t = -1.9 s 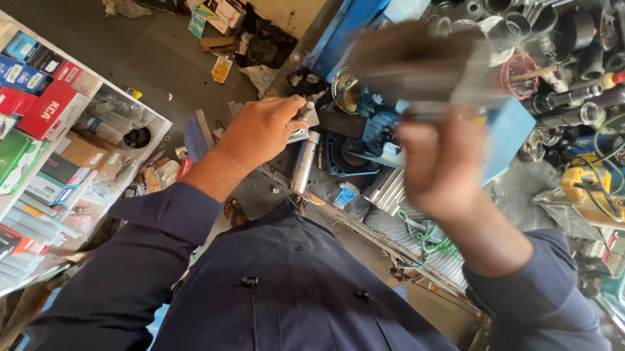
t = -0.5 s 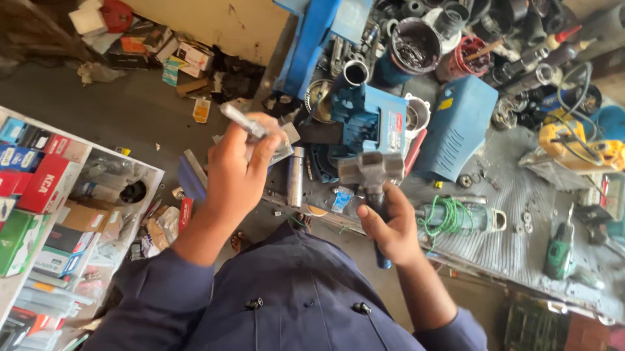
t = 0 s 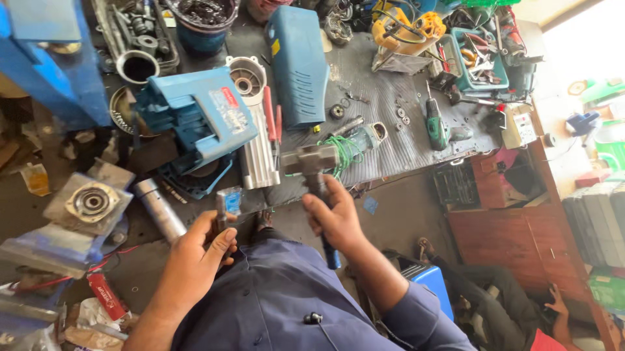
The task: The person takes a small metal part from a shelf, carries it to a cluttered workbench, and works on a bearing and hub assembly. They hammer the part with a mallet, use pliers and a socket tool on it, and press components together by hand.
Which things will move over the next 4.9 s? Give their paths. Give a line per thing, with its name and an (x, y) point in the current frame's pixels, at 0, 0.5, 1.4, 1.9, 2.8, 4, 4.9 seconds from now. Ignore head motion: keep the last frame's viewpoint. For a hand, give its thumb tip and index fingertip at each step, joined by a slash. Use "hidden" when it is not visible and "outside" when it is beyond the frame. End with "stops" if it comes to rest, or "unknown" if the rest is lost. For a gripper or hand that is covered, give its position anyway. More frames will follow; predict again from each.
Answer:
steel hammer with dark handle: (318, 193) (421, 135) (421, 129) stops
steel punch rod: (222, 214) (349, 133) (348, 113) (342, 118) (332, 126) stops
red-handled pliers: (274, 127) (274, 127) (274, 127) (274, 127) (279, 133) (29, 347) (5, 278)
small dark circlip: hidden (344, 89) (344, 89) (367, 94) (344, 132) (162, 239) (140, 226)
left hand: (232, 231)/(234, 220) (334, 158)/(334, 143) (341, 136)/(338, 121) (340, 120)/(334, 116) (280, 146)/(267, 155) outside/(9, 281) (38, 302)/outside
right hand: (307, 198)/(310, 183) (415, 135)/(428, 118) (352, 111)/(345, 99) (371, 98)/(367, 94) (353, 139)/(345, 134) (179, 229)/(170, 225) (151, 213)/(144, 213)

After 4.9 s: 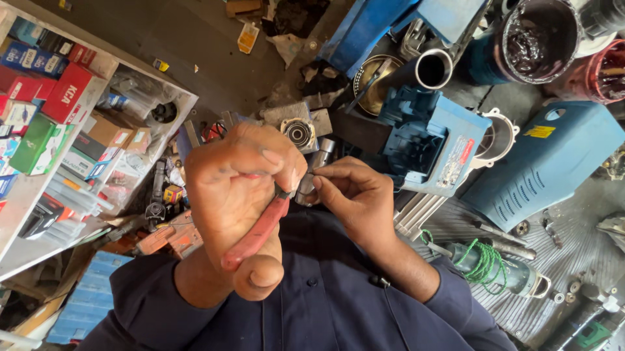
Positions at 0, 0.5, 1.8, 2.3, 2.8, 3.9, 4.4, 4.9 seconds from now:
red-handled pliers: (262, 226) (271, 208) (286, 136) (267, 119) (268, 122) (275, 132) (274, 142) (292, 148)
small dark circlip: (307, 185) (302, 167) hidden hidden hidden hidden hidden hidden
left hand: (269, 280)/(259, 151) (289, 238)/(272, 135) (322, 130)/(319, 83) (241, 174)/(243, 58) (258, 157)/(267, 70) (274, 168)/(283, 105) (285, 180)/(291, 121) (325, 188)/(315, 129)
right hand: (320, 180)/(316, 174) (316, 173)/(313, 163) (299, 150)/(304, 127) (289, 155)/(303, 127) (289, 157)/(305, 130) (289, 155)/(302, 129) (290, 155)/(303, 130) (293, 167)/(299, 133)

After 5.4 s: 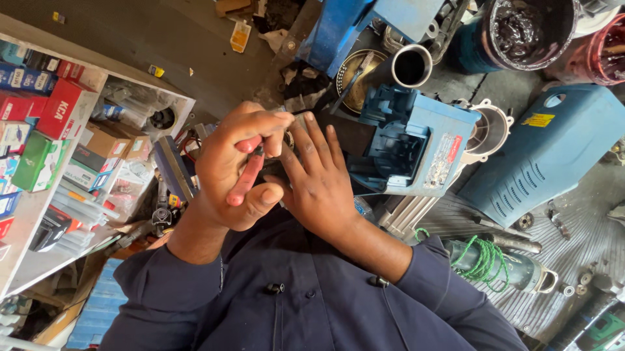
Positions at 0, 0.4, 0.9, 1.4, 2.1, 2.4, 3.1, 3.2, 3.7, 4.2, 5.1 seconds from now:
red-handled pliers: (249, 166) (241, 168) (243, 165) (243, 170) (162, 170) (180, 192) (431, 259) (522, 271) (567, 216) (567, 230) (567, 230)
small yellow screwdriver: hidden hidden hidden hidden hidden hidden hidden hidden (519, 211) (425, 193) (252, 160)
left hand: (281, 202)/(283, 115) (263, 205)/(260, 121) (265, 193)/(263, 128) (269, 198)/(264, 149) (109, 242)/(73, 109) (138, 248)/(135, 124) (319, 337)/(357, 268) (339, 318)/(367, 279) (422, 302)/(432, 281) (374, 284)/(383, 266) (240, 185)/(239, 168)
right hand: (275, 179)/(279, 139) (276, 167)/(276, 137) (276, 164)/(275, 134) (281, 165)/(276, 140) (277, 161)/(278, 133) (274, 214)/(282, 178) (386, 271)/(437, 261) (485, 265)/(538, 272) (544, 215)/(562, 212) (514, 192)/(545, 184) (269, 183)/(302, 138)

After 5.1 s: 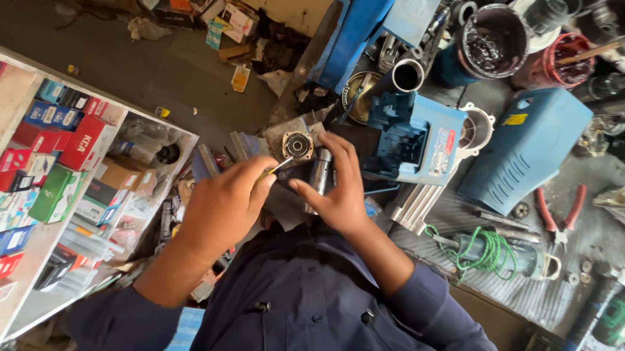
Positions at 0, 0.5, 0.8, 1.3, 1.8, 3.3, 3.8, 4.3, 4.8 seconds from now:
small yellow screwdriver: (270, 171) (276, 161) hidden hidden hidden (362, 222) (445, 200) (446, 206) (446, 206)
square metal bearing housing: (297, 145) (296, 145) (296, 147) (294, 147) (293, 148) (395, 247) (489, 267) (495, 260) (473, 251)
left hand: (272, 178)/(272, 164) (278, 163)/(277, 152) (277, 159)/(270, 156) (276, 155)/(268, 154) (276, 155)/(268, 152) (353, 251)/(359, 239) (453, 228)/(443, 223) (508, 279)/(499, 236) (481, 270)/(477, 231)
right hand: (294, 181)/(321, 139) (279, 162)/(293, 123) (279, 162)/(292, 121) (279, 164)/(292, 126) (280, 166)/(292, 128) (381, 259)/(411, 244) (475, 279)/(512, 265) (489, 281)/(513, 259) (530, 285)/(562, 250)

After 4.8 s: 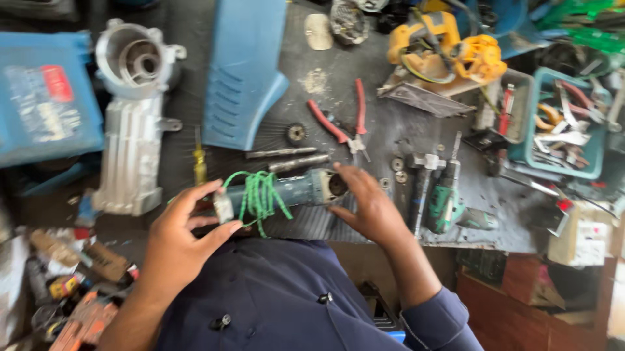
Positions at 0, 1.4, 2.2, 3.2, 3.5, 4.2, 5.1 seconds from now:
square metal bearing housing: (223, 207) (107, 278) outside outside outside outside outside
short steel spindle shaft: (2, 177) (2, 177) hidden hidden hidden hidden (66, 253)
left hand: (237, 224)/(220, 181) (131, 283)/(102, 255) (12, 298)/(9, 258) outside/(18, 261) outside/(0, 267) outside outside
right hand: (328, 212)/(335, 163) (135, 268)/(104, 253) (5, 201)/outside (4, 236)/outside outside (9, 237)/outside (28, 265)/(31, 260)

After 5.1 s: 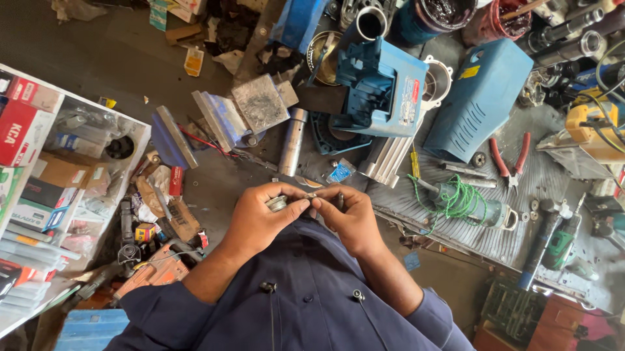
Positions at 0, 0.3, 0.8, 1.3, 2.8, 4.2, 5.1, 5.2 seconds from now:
square metal bearing housing: (276, 203) (274, 203) (297, 182) hidden (359, 193) (371, 209) (333, 200) (325, 196)
short steel spindle shaft: (340, 201) (335, 200) (357, 189) (380, 183) (378, 197) (389, 208) (357, 202) (346, 199)
left hand: (305, 202)/(305, 197) (301, 201)/(298, 199) (324, 175)/(324, 173) (383, 183)/(387, 174) (359, 194)/(344, 159) (376, 227)/(364, 185) (332, 218)/(332, 176) (323, 216)/(324, 174)
right hand: (316, 201)/(311, 198) (310, 202)/(309, 203) (356, 194)/(336, 176) (385, 189)/(380, 183) (382, 203)/(378, 190) (379, 211)/(383, 203) (352, 212)/(357, 200) (343, 211)/(348, 198)

